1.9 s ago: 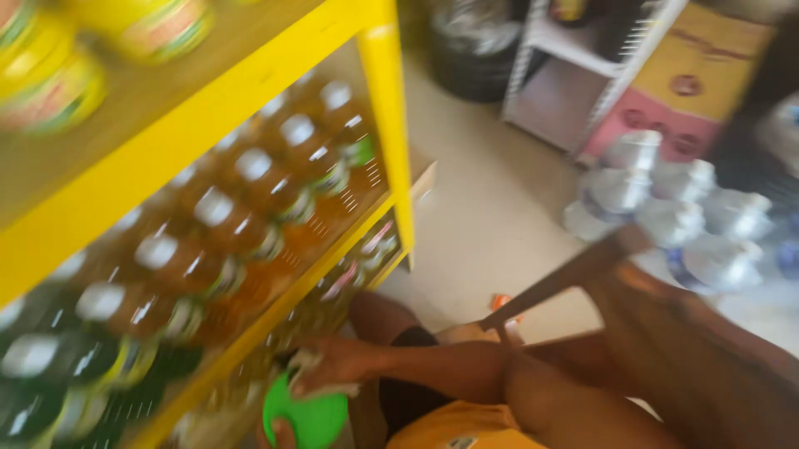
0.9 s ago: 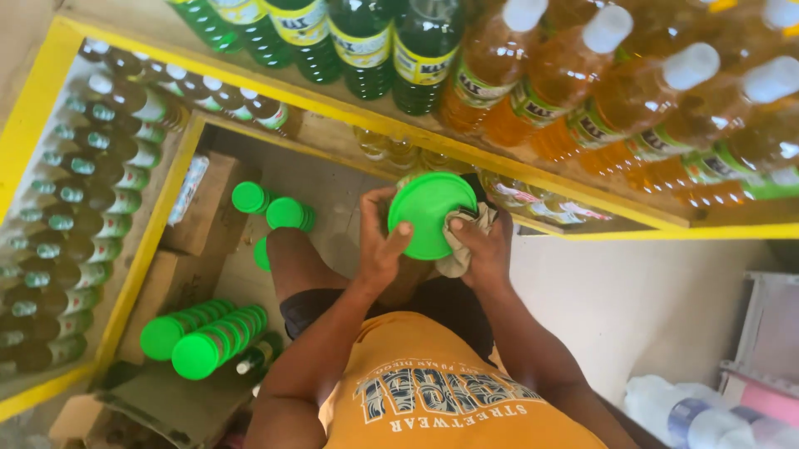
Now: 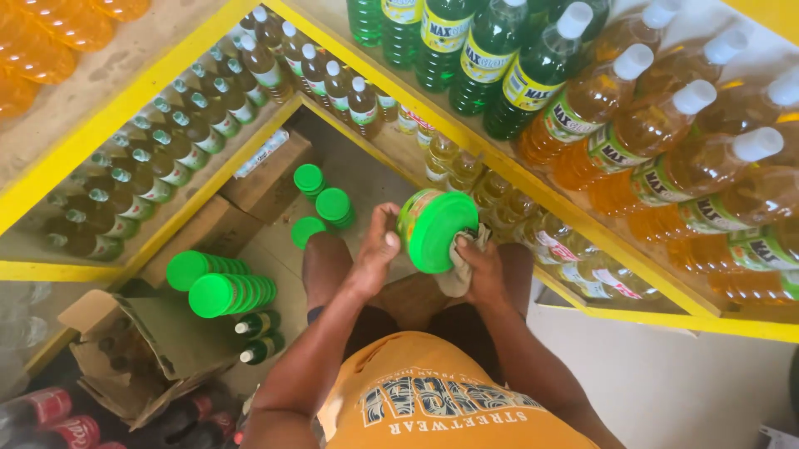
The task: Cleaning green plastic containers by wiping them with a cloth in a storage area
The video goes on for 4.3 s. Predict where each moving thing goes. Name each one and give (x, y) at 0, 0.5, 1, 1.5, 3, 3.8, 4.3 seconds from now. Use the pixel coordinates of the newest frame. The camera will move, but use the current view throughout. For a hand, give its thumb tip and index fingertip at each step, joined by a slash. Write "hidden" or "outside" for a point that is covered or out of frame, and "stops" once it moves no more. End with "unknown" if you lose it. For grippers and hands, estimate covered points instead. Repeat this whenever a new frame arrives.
green-lidded plastic tub: (437, 231) (428, 249) (422, 243) (416, 246) (419, 284) (428, 256) (429, 273)
beige and black cloth: (462, 262) (479, 233) (440, 272) (427, 272) (467, 252) (459, 273) (455, 244)
left hand: (395, 235)/(400, 208) (393, 231)/(410, 211) (401, 231)/(405, 202) (391, 235)/(403, 207) (384, 260)/(410, 263) (415, 277)/(400, 232) (437, 277)/(419, 248)
right hand: (454, 238)/(455, 231) (460, 225)/(475, 203) (424, 277)/(425, 259) (416, 277)/(409, 259) (466, 264)/(473, 225) (463, 240)/(441, 244) (444, 258)/(439, 231)

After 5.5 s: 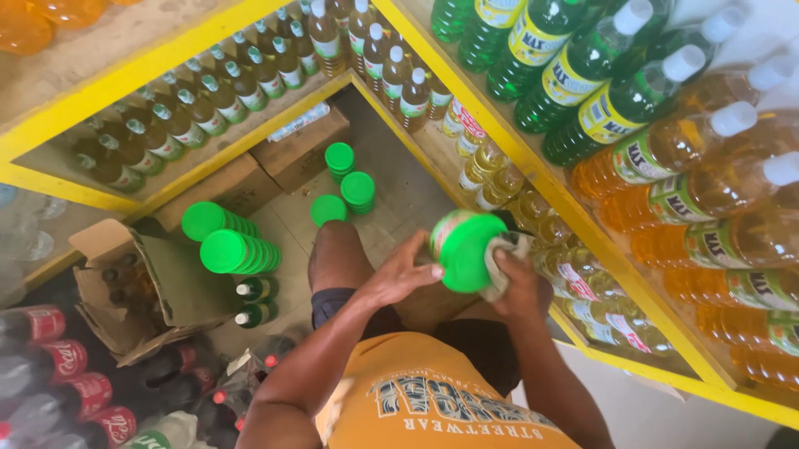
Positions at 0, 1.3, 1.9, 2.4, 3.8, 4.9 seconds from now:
green-lidded plastic tub: (468, 251) (470, 291) (449, 271) (440, 256) (452, 285) (418, 249)
beige and black cloth: (506, 259) (492, 255) (482, 248) (478, 253) (477, 249) (443, 260)
left hand: (446, 270)/(436, 236) (468, 294)/(458, 259) (442, 268)/(430, 249) (428, 254)/(416, 239) (451, 277)/(441, 258) (403, 248)/(397, 231)
right hand: (497, 251)/(495, 236) (482, 277)/(483, 243) (457, 259)/(475, 225) (470, 251)/(477, 235) (458, 261)/(479, 223) (431, 280)/(455, 237)

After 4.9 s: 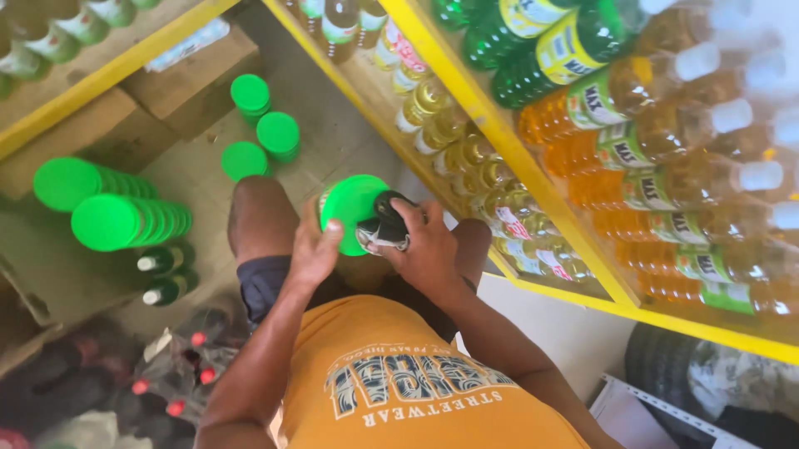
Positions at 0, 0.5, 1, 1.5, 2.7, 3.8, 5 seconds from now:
green-lidded plastic tub: (355, 215) (369, 244) (372, 240) (369, 227) (454, 148) outside hidden
beige and black cloth: (385, 224) (371, 210) (388, 196) (406, 196) (457, 221) (447, 239) (457, 230)
left hand: (338, 216)/(329, 195) (366, 231)/(352, 204) (369, 233)/(355, 209) (363, 227)/(351, 199) (439, 164)/(423, 95) outside (240, 169)/(232, 173)
right hand: (372, 248)/(395, 198) (359, 232)/(383, 181) (366, 222)/(396, 171) (387, 215)/(417, 170) (460, 204)/(450, 199) (451, 224)/(442, 223) (455, 214)/(462, 207)

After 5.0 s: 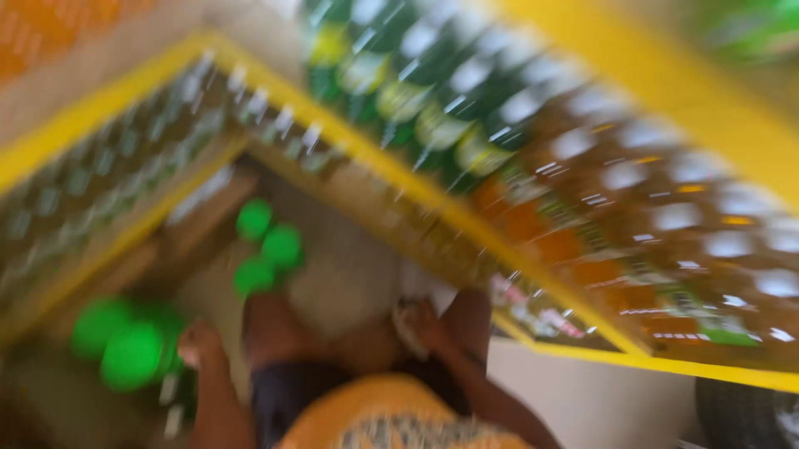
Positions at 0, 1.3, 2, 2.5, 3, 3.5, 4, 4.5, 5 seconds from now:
beige and black cloth: (409, 324) (370, 374) (370, 345) (370, 341) (353, 347) (354, 372) (340, 363) (335, 345) (340, 341)
green-lidded plastic tub: (132, 355) (102, 396) (212, 351) (328, 343) (326, 346) (318, 342) stops
left hand: (205, 319)/(200, 323) (127, 404)/(118, 409) (238, 354)/(228, 345) (334, 343)/(330, 333) (333, 344)/(334, 336) (336, 343)/(333, 337) (332, 343)/(333, 338) stops
right hand: (402, 311)/(412, 301) (355, 378)/(363, 350) (361, 337)/(371, 322) (366, 342)/(375, 318) (359, 347)/(355, 328) (362, 375)/(352, 356) (348, 369)/(338, 346) (345, 353)/(339, 335) (348, 350)/(344, 332)

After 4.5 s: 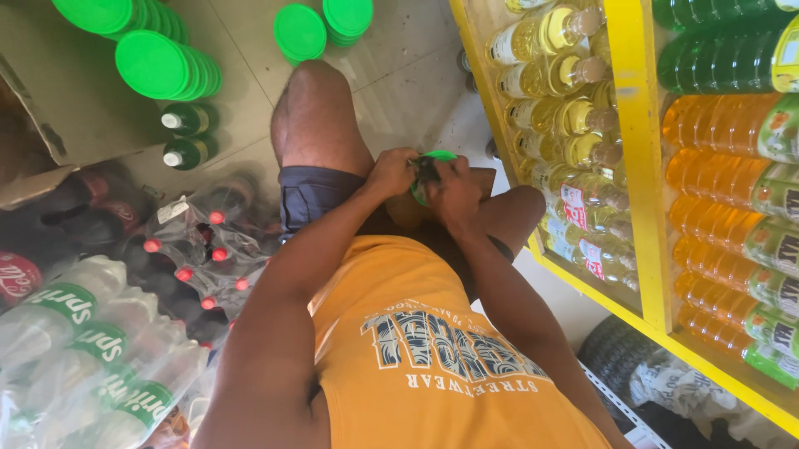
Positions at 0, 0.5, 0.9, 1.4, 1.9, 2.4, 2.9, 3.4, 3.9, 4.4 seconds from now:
beige and black cloth: (426, 175) (430, 171) (476, 169) (454, 170) (456, 161) (458, 173) (449, 136) (463, 172) (464, 146) (470, 154)
left hand: (415, 168)/(419, 163) (414, 167)/(418, 160) (421, 172)/(422, 153) (416, 170)/(412, 158) (420, 170)/(411, 152) (421, 155)/(413, 147) (423, 150)/(419, 133) (419, 160)/(406, 148) (433, 154)/(427, 144) (443, 155)/(444, 135)
right hand: (431, 188)/(435, 166) (434, 185)/(438, 164) (479, 182)/(484, 155) (447, 169)/(457, 151) (457, 168)/(458, 152) (455, 174)/(465, 157) (455, 142)/(452, 134) (463, 174)/(473, 168) (465, 155)/(469, 151) (472, 161)/(476, 153)

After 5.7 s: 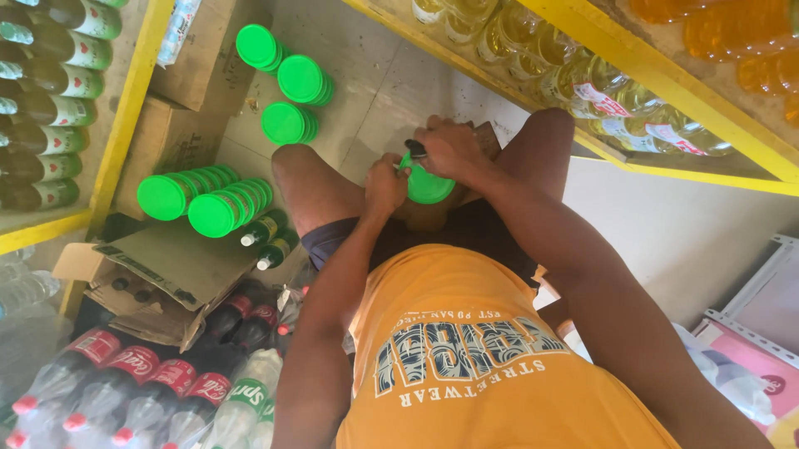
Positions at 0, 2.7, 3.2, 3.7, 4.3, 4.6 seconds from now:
beige and black cloth: (416, 150) hidden (266, 244) (312, 233) (262, 256) (299, 126)
green-lidded plastic tub: (428, 177) (286, 164) (249, 243) (259, 217) (306, 165) (313, 173)
left hand: (407, 169)/(400, 161) (258, 183)/(265, 148) (215, 264)/(216, 199) (212, 229)/(237, 191) (282, 183)/(316, 163) (267, 174)/(292, 132)

